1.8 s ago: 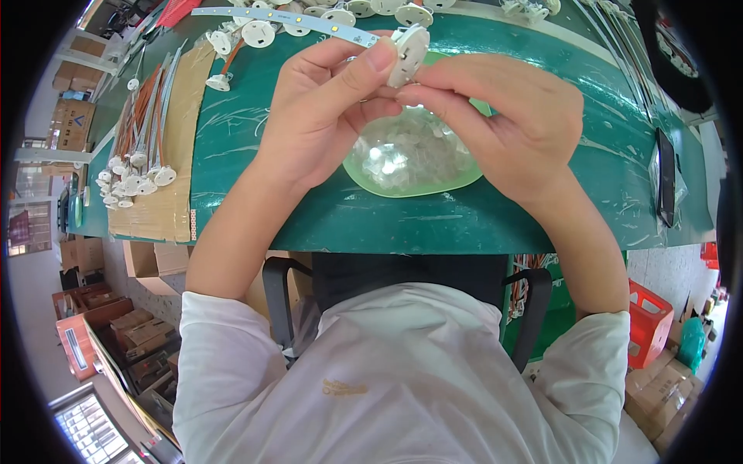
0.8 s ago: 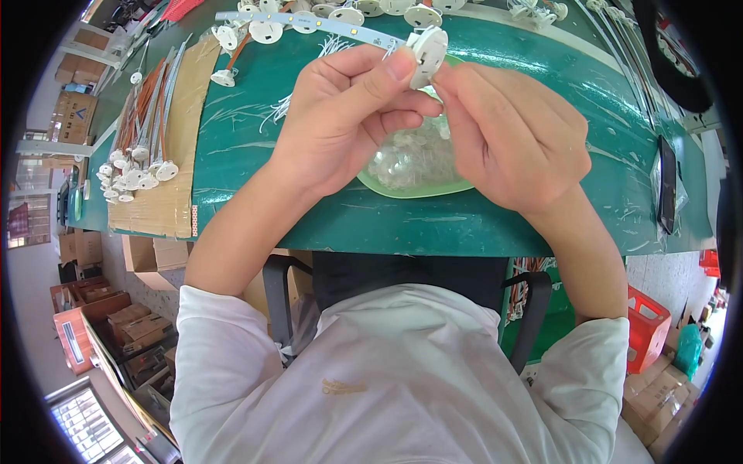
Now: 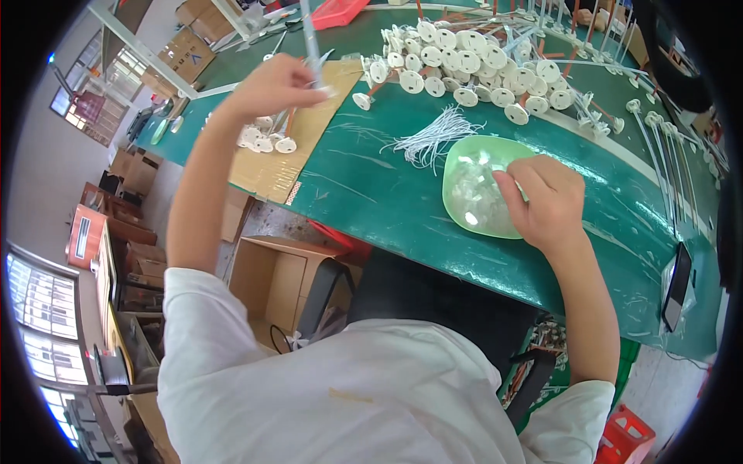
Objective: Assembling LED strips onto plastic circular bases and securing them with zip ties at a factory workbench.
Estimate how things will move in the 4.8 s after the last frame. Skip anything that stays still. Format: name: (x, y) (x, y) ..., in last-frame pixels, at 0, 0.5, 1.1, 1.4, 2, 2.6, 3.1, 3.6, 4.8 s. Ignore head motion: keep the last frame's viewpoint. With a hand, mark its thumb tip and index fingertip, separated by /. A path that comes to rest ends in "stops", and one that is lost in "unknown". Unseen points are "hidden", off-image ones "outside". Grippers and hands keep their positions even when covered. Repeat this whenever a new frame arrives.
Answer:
LED strip with round white base: (313, 58) (256, 106) hidden hidden hidden hidden hidden hidden hidden
LED strip with round white base: hidden hidden hidden hidden (540, 64) (596, 127) (485, 69) (464, 117) (477, 139)
left hand: (325, 96)/(313, 98) (237, 124)/(230, 114) (357, 265)/(370, 261) (392, 380)/(405, 382) (364, 370)/(377, 374) (353, 366)/(378, 366) (507, 177)/(529, 133) (469, 198)/(501, 161) (453, 208)/(497, 175)
right hand: (505, 174)/(517, 179) (492, 177)/(516, 187) (491, 186)/(494, 174) (536, 138)/(534, 132) (562, 89)/(545, 66) (626, 205)/(640, 163) (520, 166)/(514, 144) (499, 187)/(495, 174) (519, 179)/(521, 162)

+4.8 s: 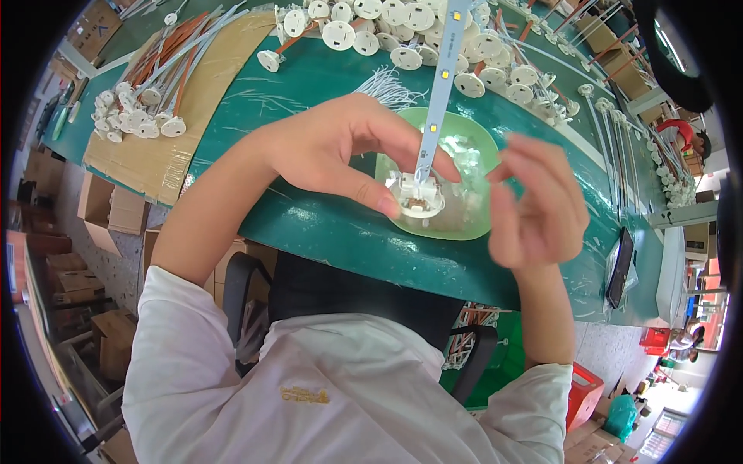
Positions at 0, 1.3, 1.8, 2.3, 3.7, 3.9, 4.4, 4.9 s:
LED strip with round white base: (435, 119) (381, 102) (404, 116) (432, 105) (494, 108) (493, 115) (430, 97) (462, 123)
left hand: (398, 211)/(458, 169) (412, 189)/(451, 143) (413, 197)/(446, 157) (426, 187)/(442, 154) (429, 147)/(428, 114) (430, 148)/(430, 112) (441, 174)/(459, 138) (438, 198)/(474, 162)
right hand: (487, 176)/(497, 158) (452, 164)/(453, 151) (463, 158)/(456, 140) (481, 165)/(475, 145) (441, 181)/(441, 137) (434, 189)/(436, 148) (459, 182)/(462, 150) (456, 185)/(466, 157)

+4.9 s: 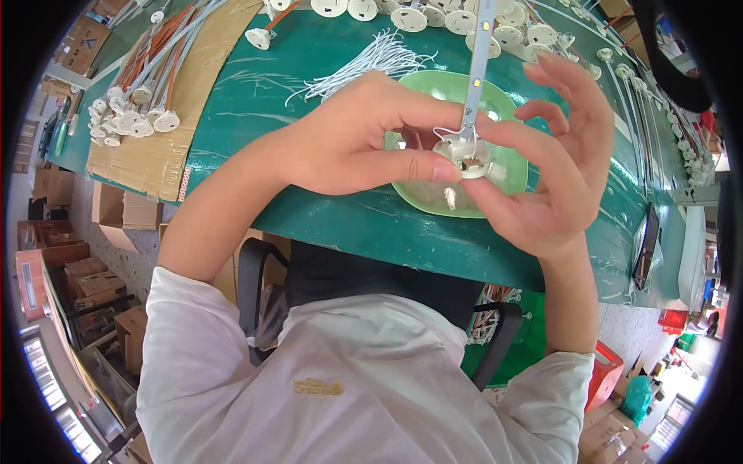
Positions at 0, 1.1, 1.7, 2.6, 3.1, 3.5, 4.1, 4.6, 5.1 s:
LED strip with round white base: (476, 85) (461, 84) (436, 81) (470, 107) (478, 108) (482, 107) (485, 110) (489, 111) (482, 122)
left hand: (453, 174)/(494, 130) (440, 170)/(480, 138) (432, 175)/(475, 143) (428, 179)/(481, 95) (453, 184)/(490, 87) (457, 172)/(466, 38) (445, 167)/(469, 48) (444, 176)/(505, 58) (470, 172)/(479, 32)
right hand: (474, 157)/(483, 124) (486, 162)/(478, 115) (478, 178)/(481, 164) (462, 126)/(468, 122) (471, 123)/(472, 120) (473, 107)/(477, 113) (479, 105)/(469, 123) (484, 104)/(470, 118) (476, 120)/(466, 117)

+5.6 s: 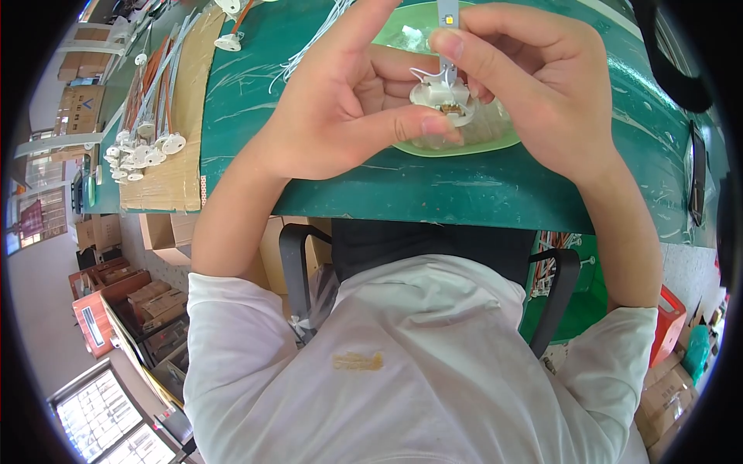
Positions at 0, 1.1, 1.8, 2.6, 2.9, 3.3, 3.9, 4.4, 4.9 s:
LED strip with round white base: (448, 46) (488, 21) (539, 19) (620, 332) (584, 375) (563, 424) (556, 407) (541, 381) (526, 393)
left hand: (435, 112)/outside (449, 104)/outside (433, 110)/(455, 20) (477, 382)/(502, 355) (481, 401)/(497, 382) (491, 442)/(501, 437) (453, 456)/(473, 413) (439, 452)/(474, 390) outside/(473, 429)
right hand: (442, 51)/(434, 48) (508, 27)/(479, 13) (525, 47)/(497, 16) (517, 338)/(507, 330) (491, 375)/(477, 366) (491, 418)/(488, 415) (495, 407)/(496, 403) (495, 387)/(493, 385) (491, 406)/(492, 397)

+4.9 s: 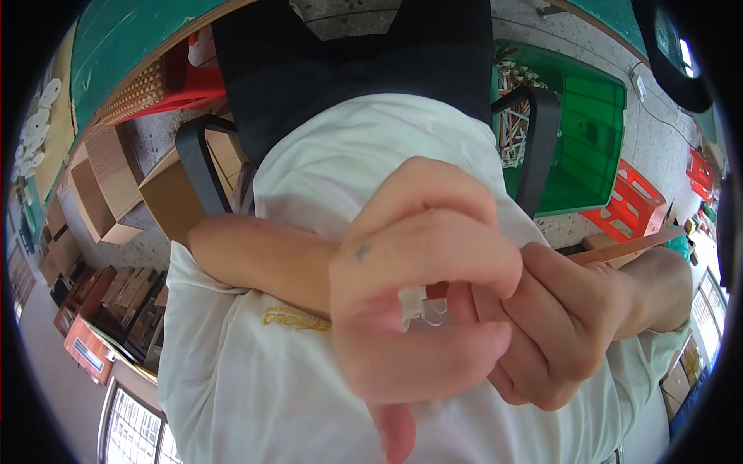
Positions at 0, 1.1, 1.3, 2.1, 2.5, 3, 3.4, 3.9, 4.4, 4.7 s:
LED strip with round white base: (575, 260) (532, 190) (537, 162) hidden hidden hidden hidden hidden hidden hidden
left hand: outside/(502, 368) (477, 295)/(488, 152) (483, 192)/(498, 151) (337, 175)/(277, 17) (168, 5)/outside (155, 5)/(141, 12) (195, 1)/outside outside unknown
right hand: (503, 297)/(500, 279) (551, 228)/(548, 192) (566, 208)/(565, 169) unknown

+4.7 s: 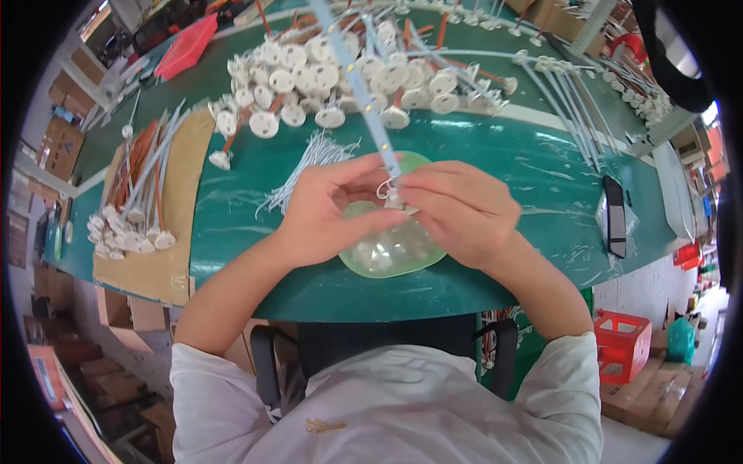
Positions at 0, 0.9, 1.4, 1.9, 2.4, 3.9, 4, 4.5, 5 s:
LED strip with round white base: (371, 122) (401, 159) (358, 143) (366, 169) (375, 173) (423, 169) (417, 165) (378, 137) (385, 147)
left hand: (396, 222)/(400, 152) (382, 238)/(408, 144) (324, 229)/(374, 115) (353, 238)/(395, 149) (360, 223)/(407, 151) (400, 245)/(402, 166) (401, 239)/(397, 159) (393, 213)/(390, 150) (396, 215)/(410, 174)
right hand: (415, 202)/(409, 187) (413, 210)/(390, 197) (656, 120)/(650, 104) (392, 242)/(372, 223) (575, 113)/(567, 110) (408, 191)/(410, 160) (409, 189)/(410, 156) (407, 205)/(408, 181) (418, 200)/(415, 193)

